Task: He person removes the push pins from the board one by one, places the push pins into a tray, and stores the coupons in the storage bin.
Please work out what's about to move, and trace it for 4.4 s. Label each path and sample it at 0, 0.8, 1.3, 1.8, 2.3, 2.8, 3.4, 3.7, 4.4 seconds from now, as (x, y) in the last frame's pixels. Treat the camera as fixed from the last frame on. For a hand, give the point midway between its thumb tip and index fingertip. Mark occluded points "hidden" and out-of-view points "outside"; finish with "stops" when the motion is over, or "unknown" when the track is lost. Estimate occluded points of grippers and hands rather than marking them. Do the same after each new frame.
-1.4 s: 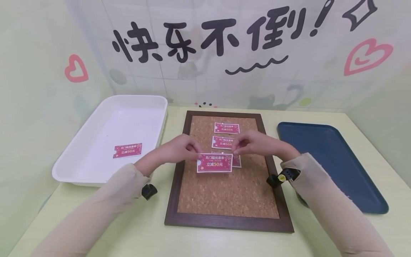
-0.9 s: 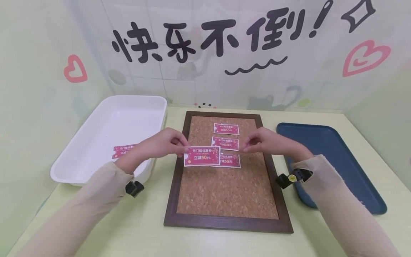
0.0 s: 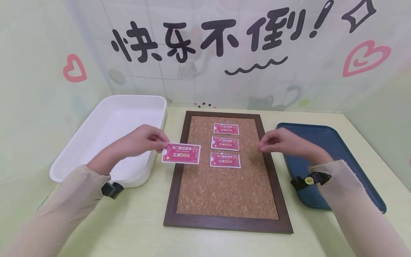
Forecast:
pink coupon: (181, 153) (157, 148) (143, 146) (131, 144) (125, 142) stops
small metal push pin: (259, 149) (274, 149) (283, 148) (291, 147) (299, 146) (303, 145) (304, 146) stops
left hand: (166, 146) (143, 140) (129, 137) (117, 136) (112, 136) (110, 134) (111, 135) stops
right hand: (262, 149) (277, 148) (286, 147) (295, 146) (303, 145) (307, 144) stops

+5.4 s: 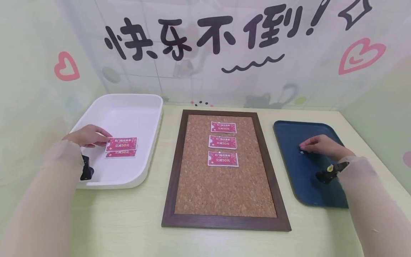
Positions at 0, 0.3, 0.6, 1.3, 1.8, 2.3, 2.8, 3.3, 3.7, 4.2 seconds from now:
left hand: (109, 139) (109, 139) (108, 136) (128, 124) (159, 128) (190, 141) (205, 148) (212, 151) (214, 153) (214, 154)
right hand: (302, 148) (303, 146) (302, 142) (277, 135) (260, 139) (242, 145) (231, 149) (223, 150) stops

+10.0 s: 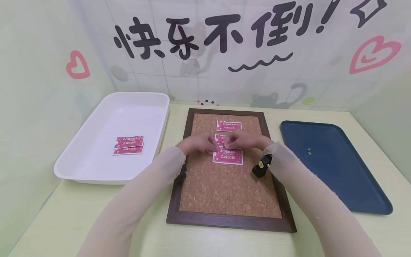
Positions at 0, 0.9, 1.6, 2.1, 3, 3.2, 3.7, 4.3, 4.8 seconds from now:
pink coupon: (227, 157) (223, 151) (210, 145) (194, 141) (165, 139) (160, 138) (147, 136) (135, 133) (130, 133)
small metal push pin: (225, 148) (232, 142) (244, 142) (258, 142) (279, 142) (283, 143) (292, 144) (299, 143) (305, 143)
left hand: (218, 150) (214, 143) (200, 138) (183, 134) (154, 132) (148, 132) (135, 131) (121, 129) (117, 129)
right hand: (226, 148) (233, 143) (246, 141) (260, 142) (281, 142) (285, 142) (294, 143) (302, 142) (308, 142)

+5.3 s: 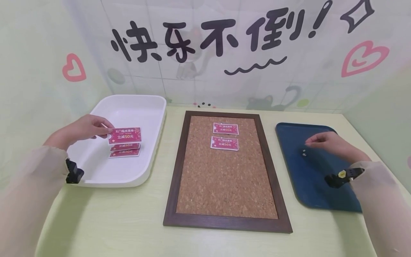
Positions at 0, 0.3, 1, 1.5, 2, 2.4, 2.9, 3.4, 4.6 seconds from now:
small metal push pin: (306, 145) (310, 145) (314, 149) (311, 150) stops
left hand: (112, 131) (111, 131) (114, 132) (115, 133) (117, 135) (117, 135) (116, 132) (127, 124) (188, 129)
right hand: (308, 144) (313, 145) (317, 148) (314, 151) (312, 153) (312, 153) (311, 147) (292, 140) (241, 136)

